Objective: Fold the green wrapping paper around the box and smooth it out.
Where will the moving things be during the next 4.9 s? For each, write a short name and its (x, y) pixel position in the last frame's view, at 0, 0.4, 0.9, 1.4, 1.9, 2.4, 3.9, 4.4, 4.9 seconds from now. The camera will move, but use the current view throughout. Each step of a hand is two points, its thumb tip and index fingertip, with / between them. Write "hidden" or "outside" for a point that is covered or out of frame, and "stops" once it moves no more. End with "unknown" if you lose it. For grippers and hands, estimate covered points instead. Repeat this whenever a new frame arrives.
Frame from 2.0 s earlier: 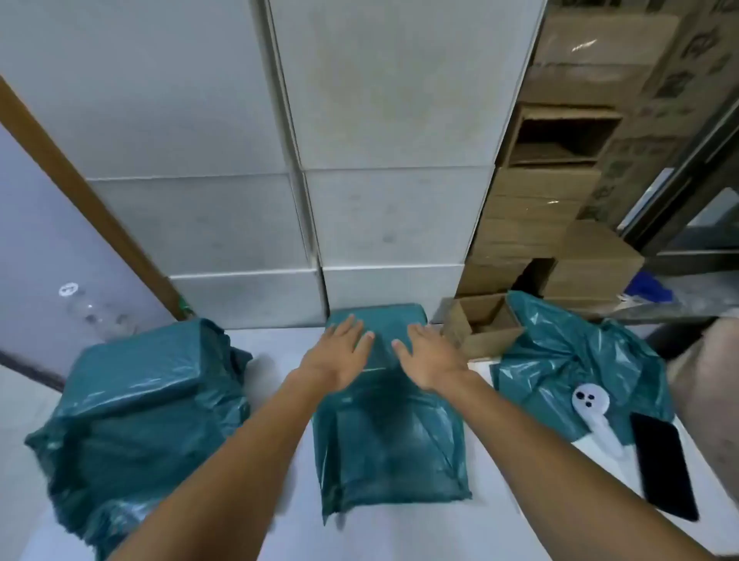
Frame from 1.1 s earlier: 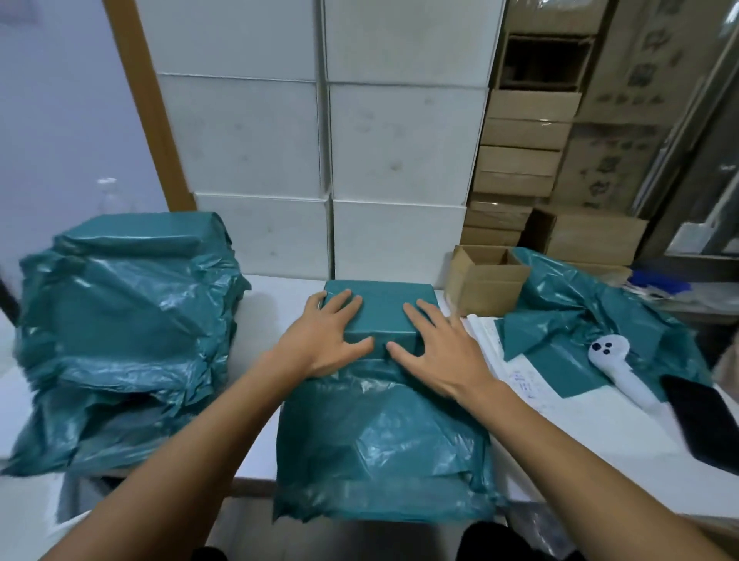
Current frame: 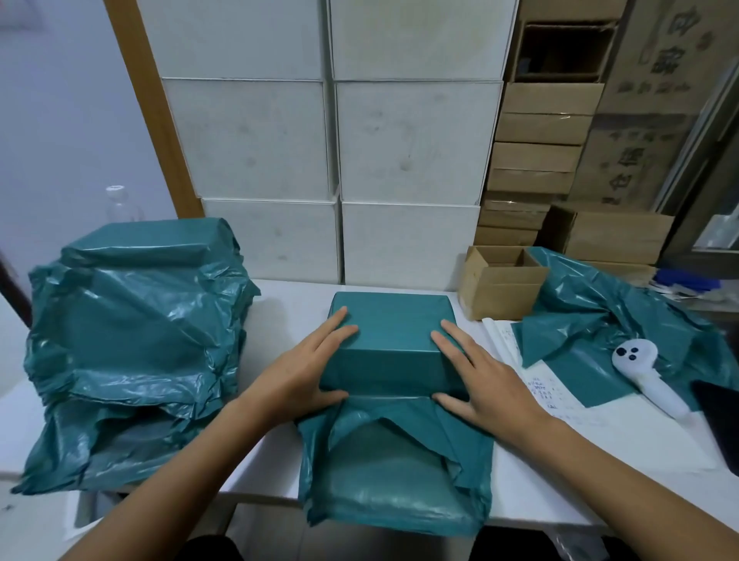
box in green plastic wrapping: (391, 342) (393, 342) (393, 344) (400, 337) (389, 330) (391, 338) (390, 364) stops
left hand: (349, 394)/(354, 322) (301, 441)/(339, 385) (315, 458)/(324, 450) (310, 285)/(320, 288) (321, 278)/(326, 286) (333, 272)/(337, 287) (374, 310)/(374, 306) (362, 306)/(368, 311) (347, 312)/(352, 315)
right hand: (435, 396)/(434, 330) (503, 453)/(468, 406) (508, 492)/(467, 467) (477, 291)/(468, 293) (445, 287)/(438, 303) (447, 286)/(445, 317) (396, 314)/(398, 313) (405, 311)/(407, 314) (432, 321)/(427, 323)

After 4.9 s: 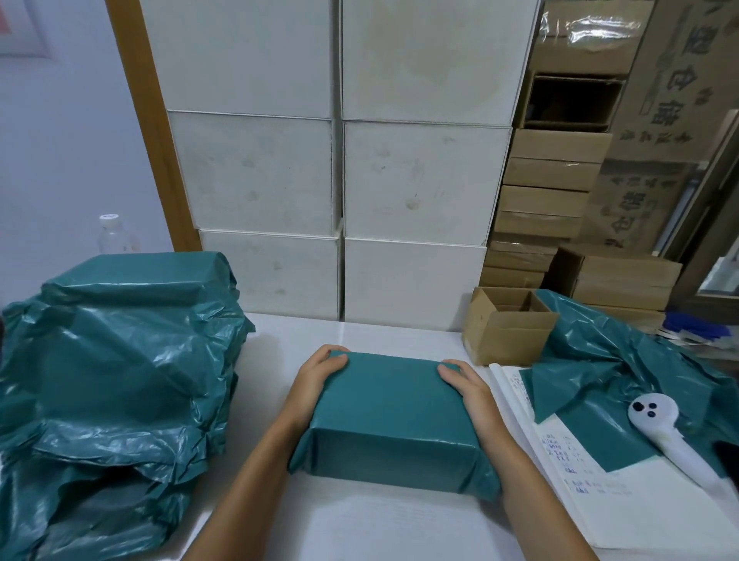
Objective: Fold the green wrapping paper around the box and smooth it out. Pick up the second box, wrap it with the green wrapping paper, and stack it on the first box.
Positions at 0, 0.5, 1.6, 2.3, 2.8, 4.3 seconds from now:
box in green plastic wrapping: (393, 422) (392, 421) (395, 367) (390, 341) (387, 322) (391, 316)
box in green plastic wrapping: (136, 301) (136, 301) (136, 301) (136, 301) (136, 301) (172, 297)
left hand: (349, 358)/(353, 360) (344, 358)/(352, 362) (350, 317)/(354, 323) (346, 290)/(347, 301) (336, 294)/(349, 285) (64, 285)/(72, 293)
right hand: (439, 369)/(433, 370) (438, 368)/(432, 370) (432, 323)/(424, 324) (423, 303)/(440, 309) (438, 291)/(422, 297) (189, 280)/(200, 279)

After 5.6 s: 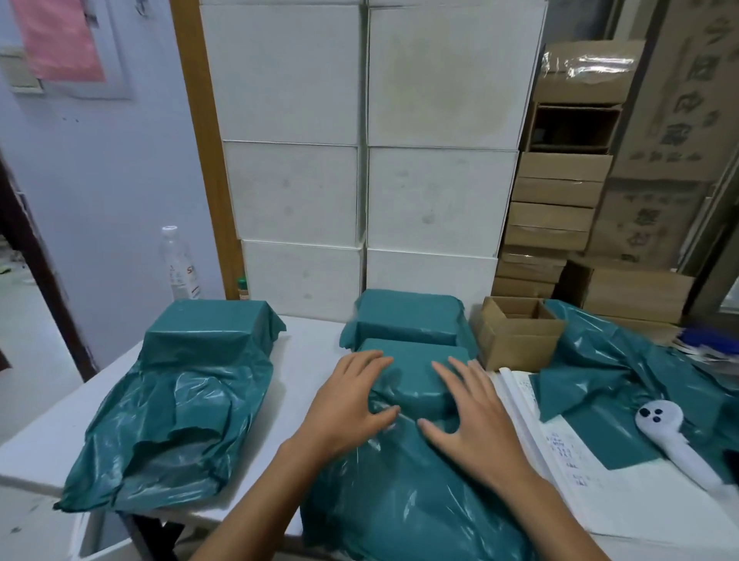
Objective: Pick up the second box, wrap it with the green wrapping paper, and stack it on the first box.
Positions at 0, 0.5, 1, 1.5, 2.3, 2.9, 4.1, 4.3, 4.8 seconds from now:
box in green plastic wrapping: (412, 379) (413, 386) (410, 383) (409, 384) (424, 372) (414, 404) (411, 420) stops
left hand: (397, 405)/(391, 358) (372, 427)/(381, 366) (350, 448)/(354, 372) (326, 542)/(337, 518) (373, 309)/(373, 319) (365, 336)/(366, 339) (403, 370)/(403, 365) (404, 370)/(404, 365) (386, 362)/(395, 365)
right hand: (421, 420)/(435, 364) (452, 440)/(447, 370) (488, 480)/(480, 411) outside (489, 329)/(485, 320) (472, 367)/(468, 357) (461, 337)/(460, 316) (409, 373)/(417, 379) (440, 374)/(436, 385)

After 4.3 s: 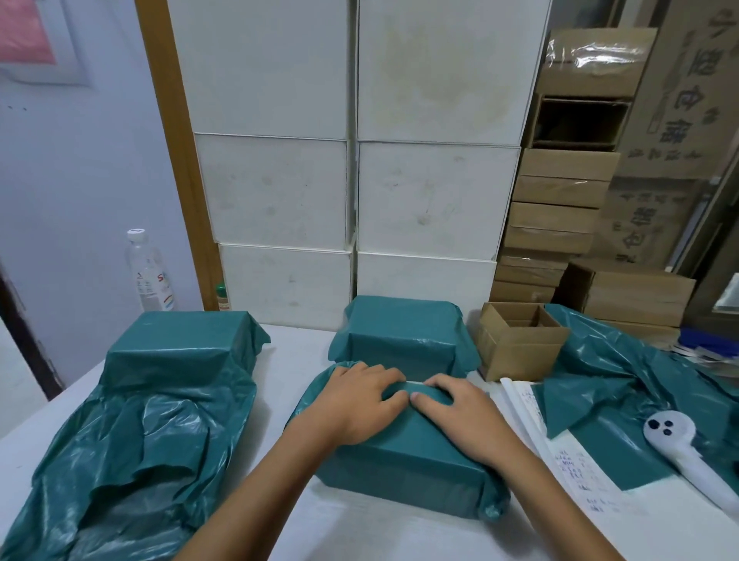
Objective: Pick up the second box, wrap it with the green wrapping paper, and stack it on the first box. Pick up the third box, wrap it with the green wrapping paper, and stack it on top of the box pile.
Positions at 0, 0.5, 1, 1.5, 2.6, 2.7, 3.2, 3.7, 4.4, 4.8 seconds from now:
box in green plastic wrapping: (404, 445) (407, 447) (403, 447) (406, 448) (410, 295) stops
box in green plastic wrapping: (181, 352) (181, 352) (181, 352) (181, 352) (181, 352) (181, 352) (181, 352) (181, 352) (196, 349) (272, 368)
left hand: (403, 388)/(402, 380) (382, 380)/(392, 383) (349, 377)/(368, 390) (353, 383)/(367, 396) (355, 250)/(363, 268) (352, 253)/(363, 269) (348, 263)/(367, 264) (148, 290)/(154, 279) (115, 347)/(136, 357) (191, 370)/(202, 361)
right hand: (409, 394)/(416, 398) (442, 392)/(437, 403) (451, 390)/(436, 397) (455, 389)/(437, 399) (458, 260)/(462, 281) (457, 257)/(462, 283) (469, 265)/(455, 285) (273, 334)/(269, 327) (239, 342)/(242, 335) (331, 371)/(333, 356)

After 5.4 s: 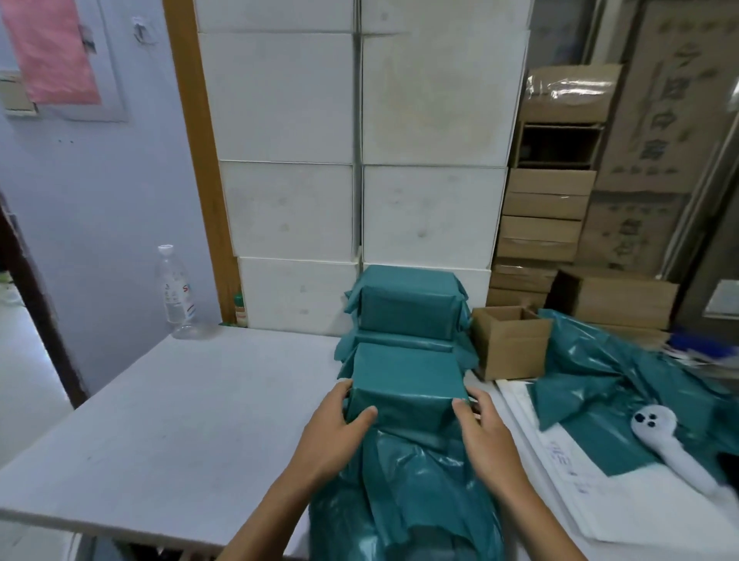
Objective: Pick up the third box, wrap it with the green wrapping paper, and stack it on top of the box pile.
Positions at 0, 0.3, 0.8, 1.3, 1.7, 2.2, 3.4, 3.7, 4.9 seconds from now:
box in green plastic wrapping: (408, 391) (406, 383) (403, 388) (406, 389) (406, 385) (406, 388) (406, 393) (405, 397) (402, 415)
left hand: (377, 405)/(372, 377) (395, 415)/(384, 363) (381, 428)/(378, 368) (376, 428)/(377, 371) (363, 406)/(369, 357) (324, 546)/(343, 533) (349, 344)/(355, 355) (350, 342)/(354, 353) (351, 367)/(383, 360)
right hand: (455, 396)/(457, 386) (406, 421)/(427, 366) (418, 440)/(425, 376) (455, 439)/(444, 384) (476, 464)/(467, 405) (497, 554)/(467, 543) (460, 350)/(460, 365) (459, 362)/(465, 376) (454, 370)/(437, 371)

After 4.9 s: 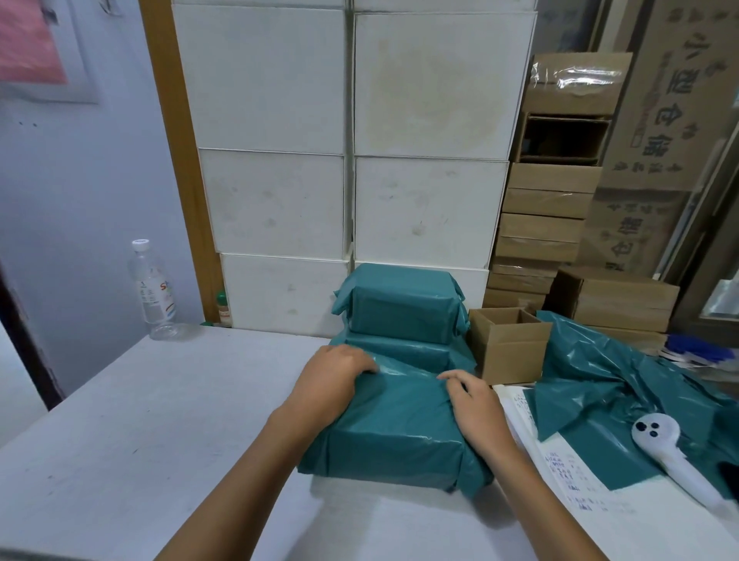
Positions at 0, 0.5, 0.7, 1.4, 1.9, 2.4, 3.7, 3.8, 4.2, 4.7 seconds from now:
box in green plastic wrapping: (395, 426) (400, 432) (398, 431) (394, 434) (394, 433) (396, 439) (412, 255) (414, 253) (408, 258) (407, 255)
left hand: (341, 374)/(376, 366) (390, 382)/(384, 376) (392, 384)/(383, 375) (361, 384)/(380, 379) (360, 382)/(368, 385) (352, 383)/(361, 388) (368, 206)/(378, 217) (372, 205)/(379, 215) (350, 209)/(353, 225) (355, 227)/(370, 223)
right hand: (450, 378)/(432, 378) (450, 378)/(441, 388) (427, 357)/(420, 348) (422, 389)/(411, 380) (427, 384)/(425, 391) (436, 390)/(428, 394) (469, 220)/(478, 228) (469, 217)/(475, 226) (457, 224)/(454, 240) (467, 225)/(450, 236)

